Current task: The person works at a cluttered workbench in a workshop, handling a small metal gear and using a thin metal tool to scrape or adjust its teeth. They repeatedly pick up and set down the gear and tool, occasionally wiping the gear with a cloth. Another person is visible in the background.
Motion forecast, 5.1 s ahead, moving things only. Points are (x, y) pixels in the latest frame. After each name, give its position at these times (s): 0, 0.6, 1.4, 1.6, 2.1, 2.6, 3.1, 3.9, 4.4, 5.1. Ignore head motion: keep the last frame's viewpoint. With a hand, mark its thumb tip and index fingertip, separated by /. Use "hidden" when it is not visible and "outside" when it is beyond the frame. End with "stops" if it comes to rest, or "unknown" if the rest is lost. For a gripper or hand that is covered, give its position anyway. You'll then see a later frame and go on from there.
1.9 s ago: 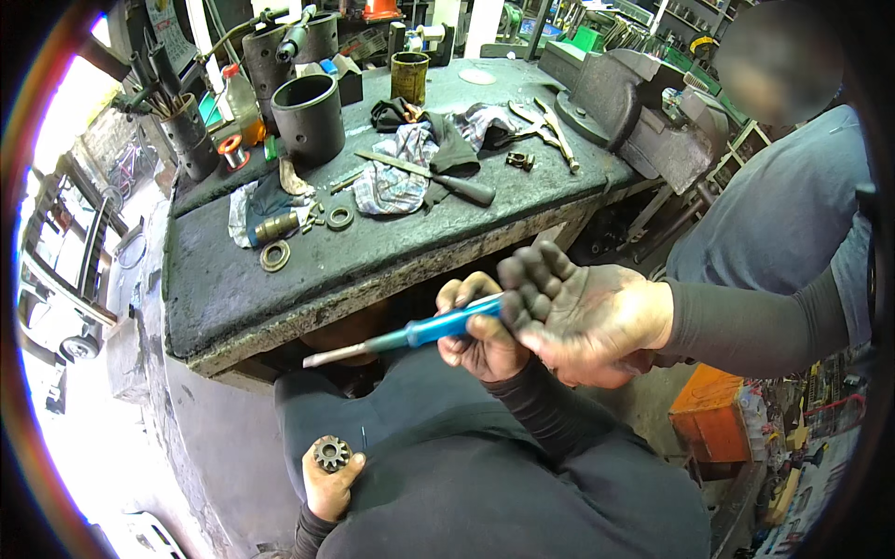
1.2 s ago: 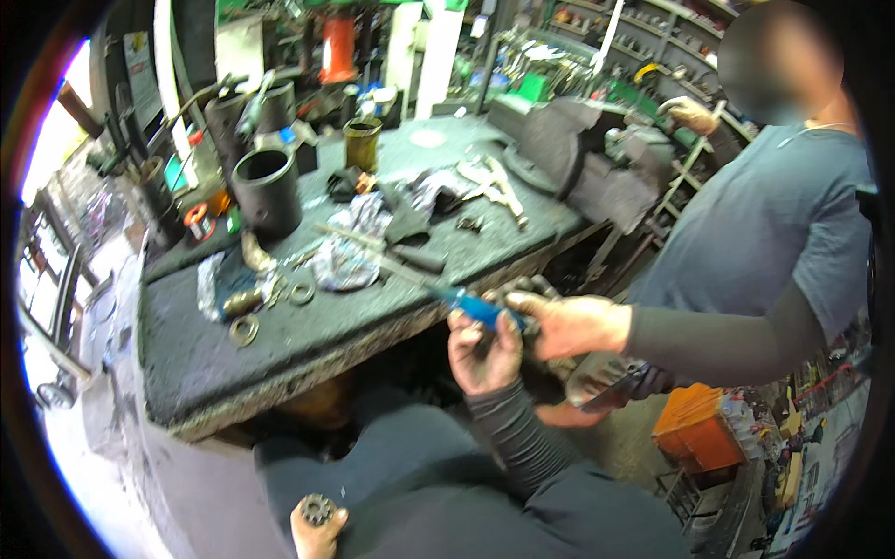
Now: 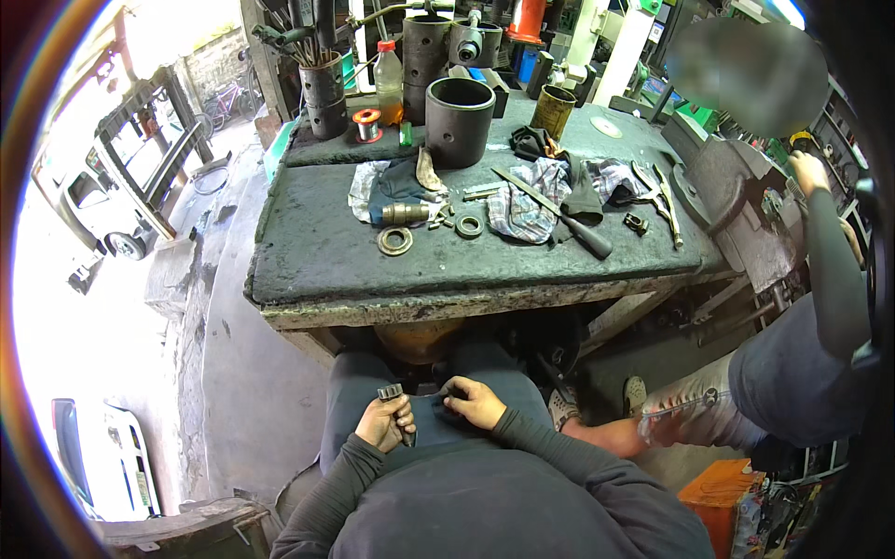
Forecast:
small metal pinion gear with shaft: (392, 397) (394, 390) (396, 390) (403, 395) (402, 402) (393, 399) (402, 408) (429, 480) (430, 491) (446, 513)
thin flat metal scraper blade: (482, 187) (490, 183) (506, 160) (485, 228) (485, 278) (538, 257) (515, 342) (472, 491) (464, 501) (462, 501)
left hand: (399, 394)/(392, 402) (404, 386)/(400, 392) (409, 388)/(405, 393) (418, 400)/(411, 401) (418, 408)/(407, 407) (406, 399)/(399, 405) (423, 426)/(411, 411) (457, 496)/(439, 473) (448, 515)/(441, 484) (457, 534)/(461, 516)
right hand: (444, 404)/(443, 400) (506, 186)/(503, 176) (513, 161)/(506, 159) (496, 239)/(484, 229) (497, 285)/(490, 264) (552, 266)/(550, 263) (551, 343)/(543, 336) (507, 511)/(499, 490) (478, 529)/(478, 523) (502, 541)/(489, 534)

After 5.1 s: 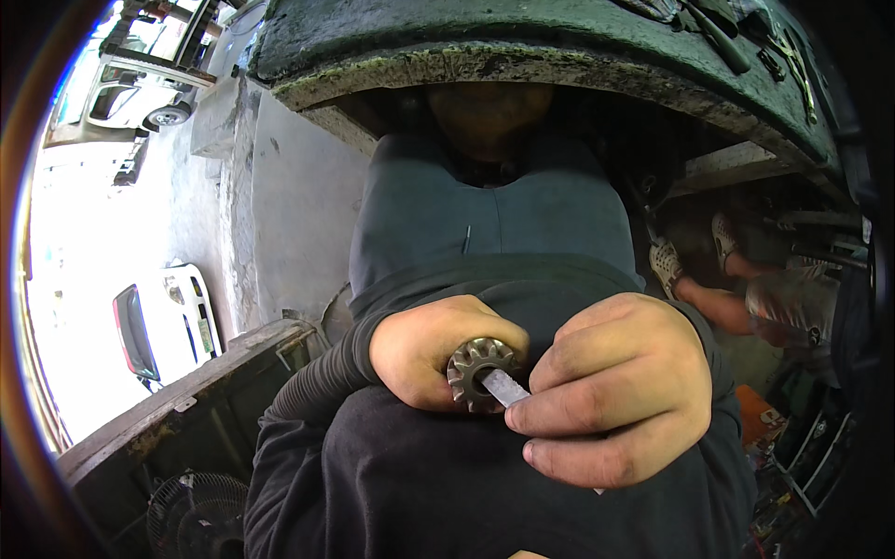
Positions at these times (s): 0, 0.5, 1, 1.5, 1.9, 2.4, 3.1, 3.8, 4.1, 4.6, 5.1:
small metal pinion gear with shaft: (484, 375) (486, 371) (468, 361) (469, 364) (472, 367) (465, 362) (462, 367) (451, 364) (449, 365) (464, 362) (462, 356)
thin flat metal scraper blade: (512, 394) (510, 379) (525, 407) (541, 437) (562, 422) (559, 423) (556, 431) (552, 438) (549, 453) (561, 447) (539, 433)
left hand: (491, 411)/(503, 384) (489, 410)/(517, 381) (486, 398)/(507, 370) (475, 400)/(503, 369) (482, 404)/(514, 369) (479, 405)/(508, 369) (480, 404)/(496, 374) (472, 404)/(490, 376) (472, 403)/(496, 380) (474, 400)/(499, 373) (479, 394)/(500, 371)
right hand: (554, 471)/(538, 447) (548, 458)/(532, 433) (505, 408)/(498, 392) (496, 411)/(498, 388) (510, 414)/(507, 392) (510, 406)/(504, 390) (520, 410)/(513, 393) (519, 421)/(513, 408) (519, 423)/(518, 415) (522, 417)/(520, 405) (517, 412)/(512, 397)

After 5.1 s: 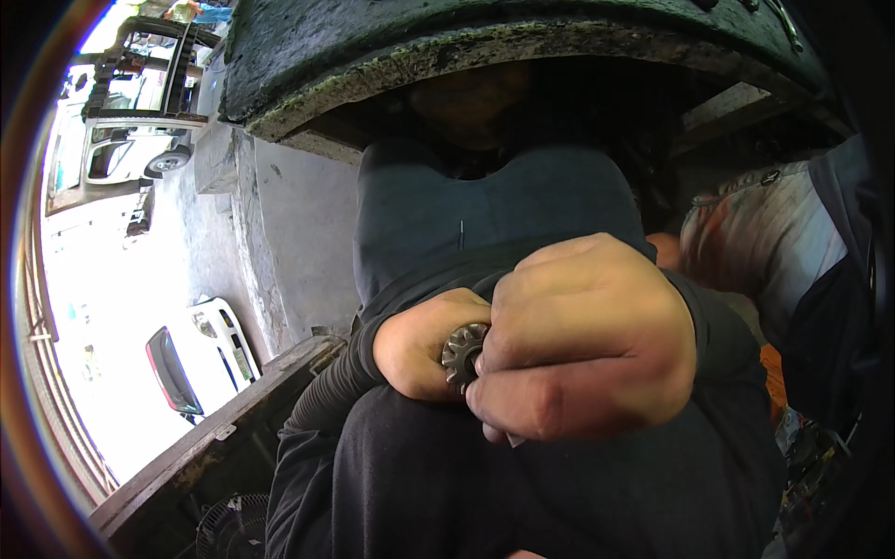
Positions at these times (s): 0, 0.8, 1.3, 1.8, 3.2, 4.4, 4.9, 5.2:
small metal pinion gear with shaft: (464, 356) (466, 367) (463, 370) (463, 366) (249, 27) (402, 0) (336, 16) (397, 220)
thin flat metal scraper blade: (513, 439) (536, 445) (527, 457) (643, 188) (646, 200) (612, 176) (607, 179) (564, 182)
left hand: (485, 392)/(505, 367) (484, 405)/(501, 370) (484, 404)/(500, 374) (484, 406)/(481, 378) (286, 44)/(284, 45) (382, 17)/(375, 0) (348, 38)/(334, 46) (382, 197)/(400, 206)
right hand: (491, 417)/(478, 404) (506, 419)/(485, 412) (499, 425)/(476, 410) (724, 137)/(679, 130) (684, 164)/(657, 171) (634, 140)/(613, 150) (626, 149)/(605, 156) (580, 159)/(565, 155)

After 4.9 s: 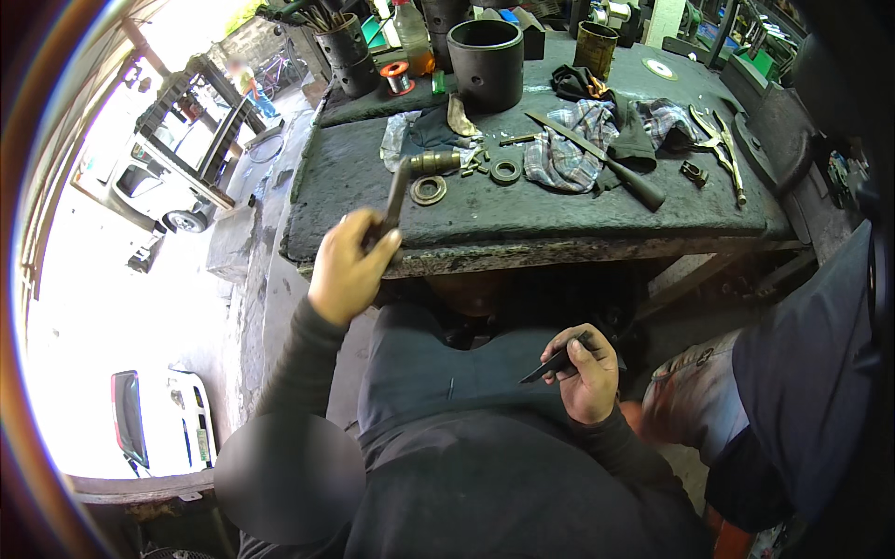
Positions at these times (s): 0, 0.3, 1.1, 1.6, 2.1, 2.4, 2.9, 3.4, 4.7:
small metal pinion gear with shaft: (390, 212) (404, 373) (416, 402) (427, 404) (437, 408) stops
thin flat metal scraper blade: (555, 361) (525, 363) (436, 450) (435, 433) (444, 430) stops
left hand: (396, 235)/(384, 236) (395, 354)/(407, 364) (395, 375)/(439, 372) (407, 376)/(456, 381) (414, 375)/(465, 392) (416, 378)/(467, 396) (414, 378)/(469, 395) (415, 377)/(469, 396) (414, 373)/(471, 388)
right hand: (571, 340)/(556, 344) (537, 348)/(528, 345) (453, 482)/(431, 473) (450, 458)/(432, 447) (460, 456)/(446, 447) (466, 460)/(449, 453) (463, 464)/(446, 458) (462, 463)/(445, 453) (457, 458)/(442, 451)

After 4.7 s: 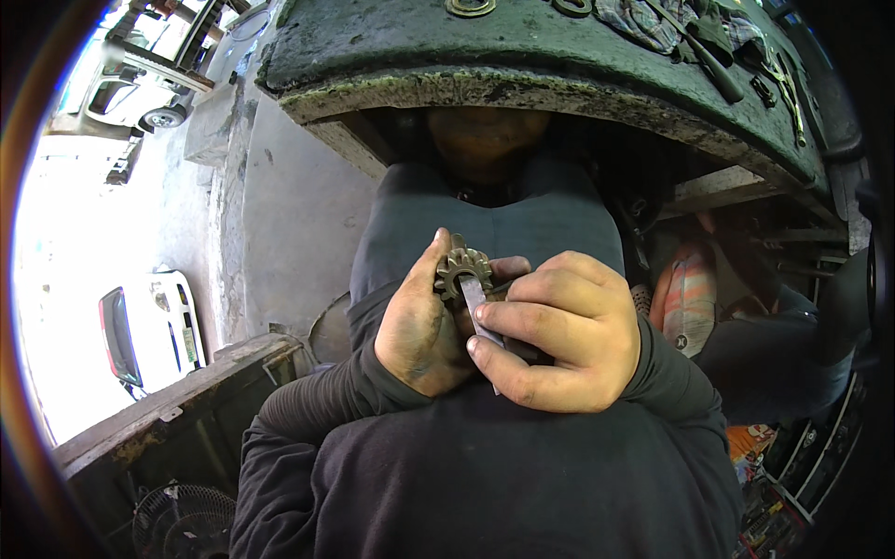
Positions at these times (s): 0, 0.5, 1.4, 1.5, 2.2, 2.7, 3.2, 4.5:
small metal pinion gear with shaft: (463, 275) (466, 280) (454, 261) (445, 252) (364, 97) (301, 15) (265, 108) (291, 242)
thin flat metal scraper blade: (481, 319) (480, 327) (501, 277) (502, 271) (507, 236) (510, 218) hidden hidden
left hand: (431, 229)/(516, 255) (432, 234)/(515, 264) (410, 216)/(473, 234) (399, 216)/(488, 230) (317, 86)/(330, 94) (312, 6)/(296, 7) (235, 119)/(259, 90) (276, 234)/(291, 211)
right hand: (496, 357)/(483, 348) (498, 360)/(482, 352) (511, 293)/(504, 251) (483, 294)/(472, 241) (472, 181)/(482, 138) (487, 229)/(484, 211) (545, 253)/(553, 246) (538, 209)/(562, 184)

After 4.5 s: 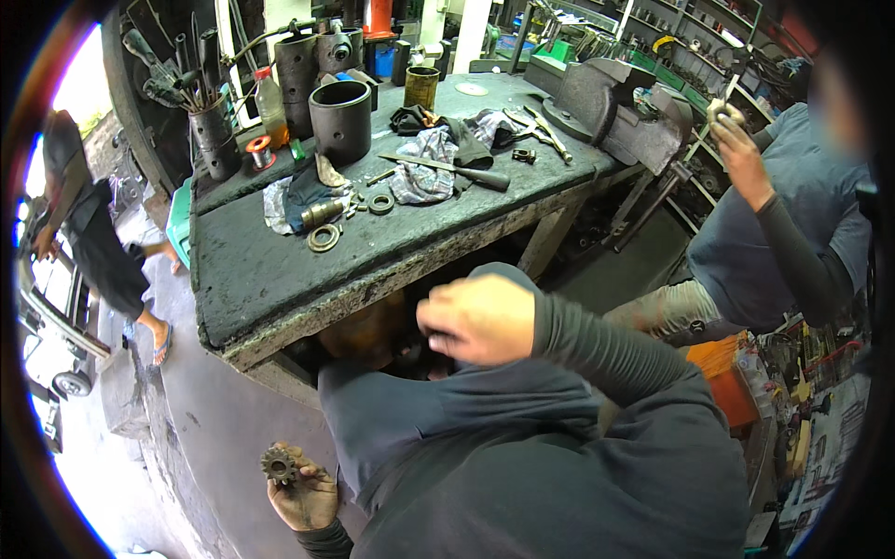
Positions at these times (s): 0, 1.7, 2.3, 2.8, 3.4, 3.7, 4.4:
small metal pinion gear with shaft: (281, 465) (383, 271) (421, 167) (380, 255) (388, 260) (440, 229) (430, 281)
left hand: (265, 464)/(270, 441) (297, 333)/(266, 289) (231, 301)/(200, 263) (377, 300)/(353, 239) (413, 276)/(387, 251) (450, 243)/(444, 223) (433, 317)/(445, 252)
right hand: (434, 348)/(438, 326) (397, 284)/(376, 238) (434, 143)/(427, 149) (395, 261)/(394, 233) (429, 174)/(416, 179) (477, 156)/(466, 143) (483, 238)/(478, 215)

